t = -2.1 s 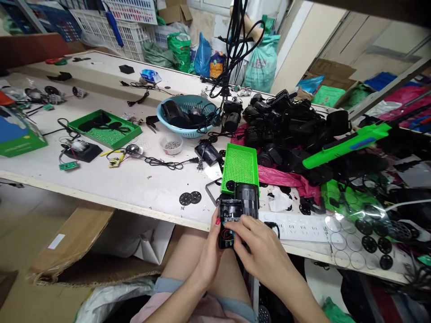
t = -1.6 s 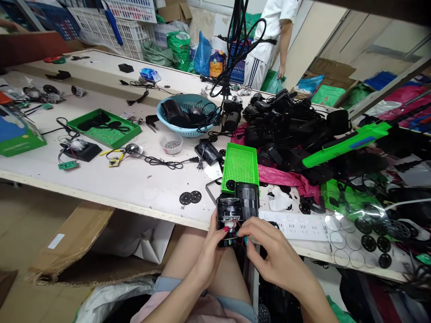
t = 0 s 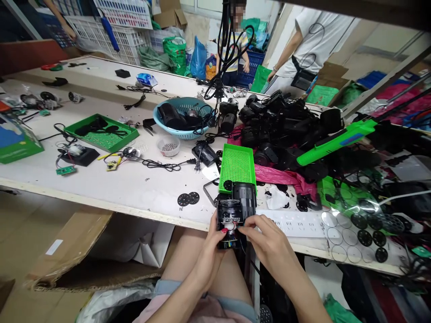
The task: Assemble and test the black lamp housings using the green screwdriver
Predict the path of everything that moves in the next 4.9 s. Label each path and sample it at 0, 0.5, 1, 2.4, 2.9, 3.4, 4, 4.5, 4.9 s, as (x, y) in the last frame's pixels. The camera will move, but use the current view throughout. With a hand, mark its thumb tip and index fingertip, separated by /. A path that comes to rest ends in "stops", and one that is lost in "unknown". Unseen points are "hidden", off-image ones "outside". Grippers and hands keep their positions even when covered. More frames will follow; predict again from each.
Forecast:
black lamp housing with cord: (230, 223) (225, 220) (222, 219) (221, 217) (214, 216) (213, 215) (211, 220) (210, 225) (207, 227)
black half-shell lamp cover: (244, 198) (244, 198) (244, 198) (244, 198) (241, 201) (241, 200) (216, 220) (215, 225) (211, 226)
left hand: (224, 227)/(219, 208) (230, 240)/(218, 205) (227, 229)/(215, 206) (228, 229)/(216, 206) (219, 229)/(209, 204) (194, 212)/(208, 203) (206, 218)/(206, 202) (215, 225)/(210, 201) (215, 229)/(208, 205)
right hand: (252, 232)/(239, 230) (243, 237)/(229, 235) (243, 232)/(227, 231) (236, 223)/(229, 224) (251, 218)/(245, 183) (250, 222)/(244, 175) (227, 245)/(213, 195) (231, 246)/(214, 198) (228, 248)/(209, 200)

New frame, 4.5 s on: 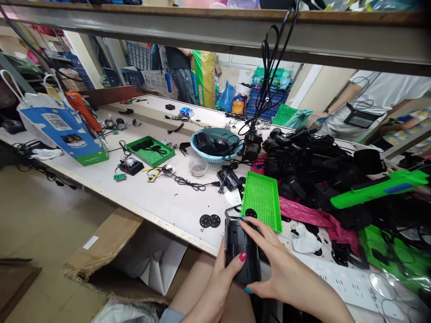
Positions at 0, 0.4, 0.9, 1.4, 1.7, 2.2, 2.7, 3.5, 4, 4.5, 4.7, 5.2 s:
black lamp housing with cord: (236, 251) (232, 252) (240, 253) (251, 254) (251, 257) (235, 241) (241, 245) (253, 257) (239, 256) (242, 266) (244, 270) (246, 278)
black half-shell lamp cover: (242, 251) (237, 252) (244, 252) (254, 254) (254, 258) (237, 240) (244, 245) (255, 257) (241, 256) (244, 265) (246, 269) (247, 277)
green electric screwdriver: (379, 188) (379, 188) (379, 188) (379, 188) (379, 188) (379, 188) (379, 188) (379, 188) (376, 186) (387, 253) (372, 253) (363, 272)
left hand: (243, 251)/(236, 226) (242, 257)/(232, 230) (248, 273)/(245, 236) (262, 279)/(251, 241) (257, 265)/(251, 240) (236, 228)/(232, 225) (239, 231)/(241, 231) (255, 247)/(248, 241) (242, 244)/(236, 240) (246, 250)/(241, 243) (247, 257)/(243, 250) (252, 263)/(249, 254)
right hand: (256, 282)/(241, 223) (253, 284)/(236, 224) (261, 239)/(261, 217) (252, 232)/(247, 232) (255, 236)/(244, 234) (263, 263)/(259, 259) (269, 275)/(263, 284) (253, 271)/(245, 257) (366, 190)/(366, 186) outside/(342, 241) (356, 261)/(321, 237) (334, 275)/(301, 256)

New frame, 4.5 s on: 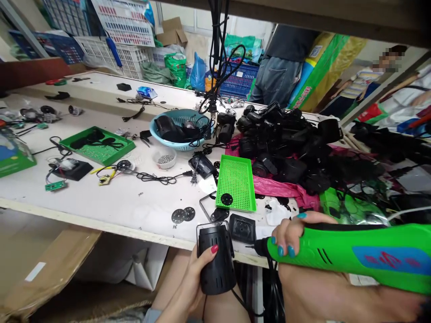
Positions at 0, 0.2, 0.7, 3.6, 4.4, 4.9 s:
black lamp housing with cord: (215, 259) (217, 264) (217, 275) (214, 262) (220, 258) (195, 247)
black half-shell lamp cover: (216, 259) (218, 264) (217, 275) (215, 262) (221, 258) hidden
green electric screwdriver: (354, 251) (341, 262) (334, 307) outside (386, 241) (337, 160)
left hand: (217, 244)/(215, 233) (218, 251)/(217, 242) (221, 259)/(221, 246) (218, 250)/(214, 237) (228, 247)/(220, 234) unknown
right hand: (427, 285)/(306, 225) (319, 253)/(285, 226) (296, 276)/(263, 257) outside (425, 267)/(330, 215) (274, 223)/(272, 214)

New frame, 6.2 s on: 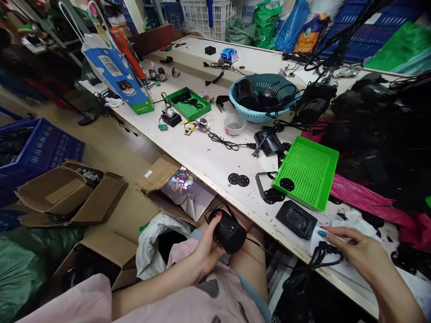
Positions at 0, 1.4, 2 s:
left hand: (221, 216)/(226, 220) (222, 216)/(226, 219) (218, 206)/(237, 210)
right hand: (325, 233)/(324, 231) (324, 231)/(325, 231) (329, 247)/(321, 240)

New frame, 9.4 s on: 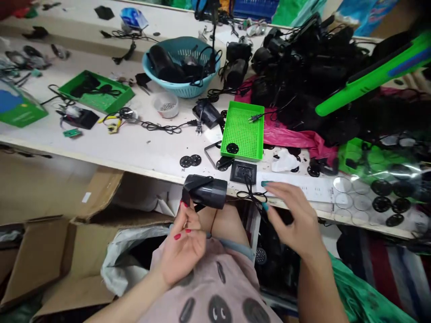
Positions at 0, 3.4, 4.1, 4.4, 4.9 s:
black lamp housing with cord: (205, 191) (213, 174) stops
black half-shell lamp cover: (207, 189) (214, 173) stops
left hand: (188, 210)/(189, 202) (231, 234)/(223, 241) (256, 263)/(259, 251) (253, 239)/(251, 238) (250, 228)/(244, 234)

